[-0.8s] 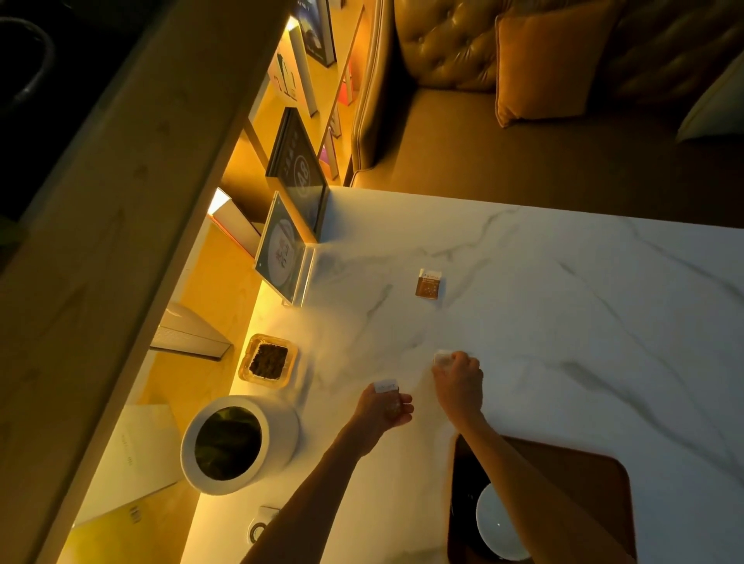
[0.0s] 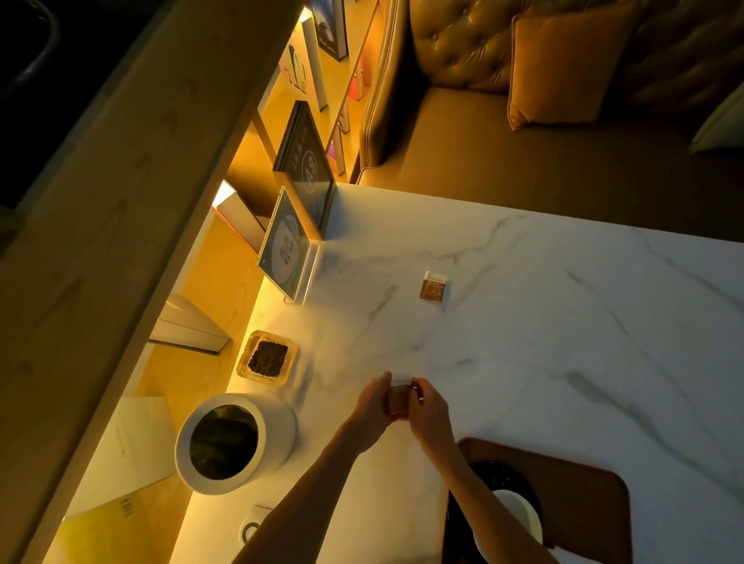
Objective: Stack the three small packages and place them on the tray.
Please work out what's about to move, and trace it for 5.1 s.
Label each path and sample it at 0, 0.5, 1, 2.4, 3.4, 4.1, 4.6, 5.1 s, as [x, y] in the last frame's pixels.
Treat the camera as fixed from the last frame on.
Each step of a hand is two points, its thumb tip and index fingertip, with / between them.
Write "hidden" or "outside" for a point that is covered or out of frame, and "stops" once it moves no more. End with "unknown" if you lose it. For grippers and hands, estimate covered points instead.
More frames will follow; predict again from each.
small brown and white packet: [396, 400] [381, 376] [365, 366] hidden hidden hidden hidden hidden
small brown and white packet: [432, 288] [432, 288] [426, 289] [406, 344] [403, 337] [402, 334] [433, 402] outside
left hand: [392, 374]/[413, 388] [391, 373]/[394, 373] [382, 370]/[374, 363] [395, 346]/[399, 340] [399, 337]/[394, 327] [395, 335]/[392, 331] [411, 391]/[412, 382] [516, 551]/[519, 525]
right hand: [407, 386]/[405, 385] [411, 341]/[416, 339] [429, 292]/[448, 284] [409, 346]/[413, 339] [416, 340]/[415, 326] [412, 336]/[409, 324] [449, 394]/[443, 382] outside/[547, 546]

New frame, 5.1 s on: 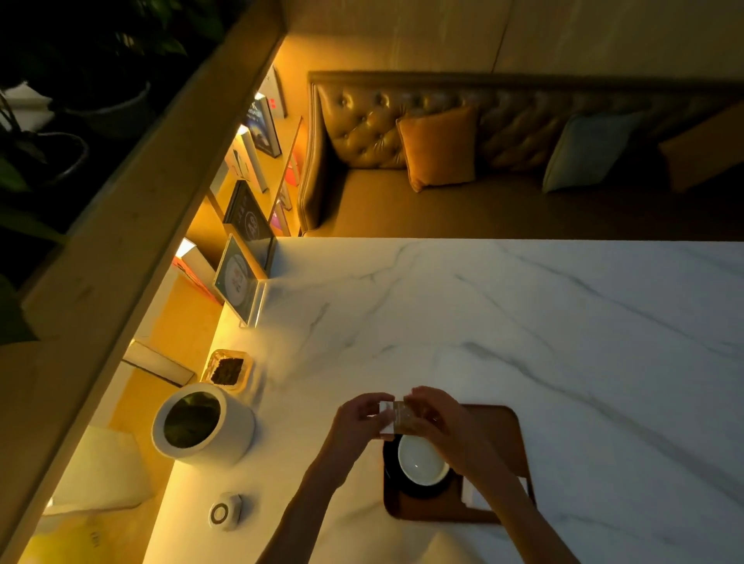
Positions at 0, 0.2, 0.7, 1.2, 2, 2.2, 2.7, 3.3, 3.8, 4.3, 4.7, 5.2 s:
small brown and white packet: [398, 417] [424, 435] [477, 474] [513, 482] [510, 447] [517, 458] [509, 463] [496, 431] [490, 436] [490, 436] hidden hidden
left hand: [393, 411]/[396, 399] [417, 425]/[422, 408] [473, 470]/[477, 449] [503, 482]/[506, 462] [490, 450]/[501, 439] [497, 459]/[512, 449] [492, 463]/[490, 452] [480, 428]/[481, 426] [477, 431]/[476, 430] [475, 432]/[475, 431] [480, 451]/[484, 425] [475, 457]/[483, 426]
right hand: [407, 418]/[406, 396] [431, 459]/[431, 425] [488, 500]/[486, 464] [532, 469]/[527, 430] [532, 442]/[524, 418] [538, 450]/[526, 433] [532, 464]/[525, 447] [514, 430]/[508, 422] [510, 435]/[503, 426] [509, 440]/[502, 425] [493, 447]/[489, 423] [492, 445]/[488, 424]

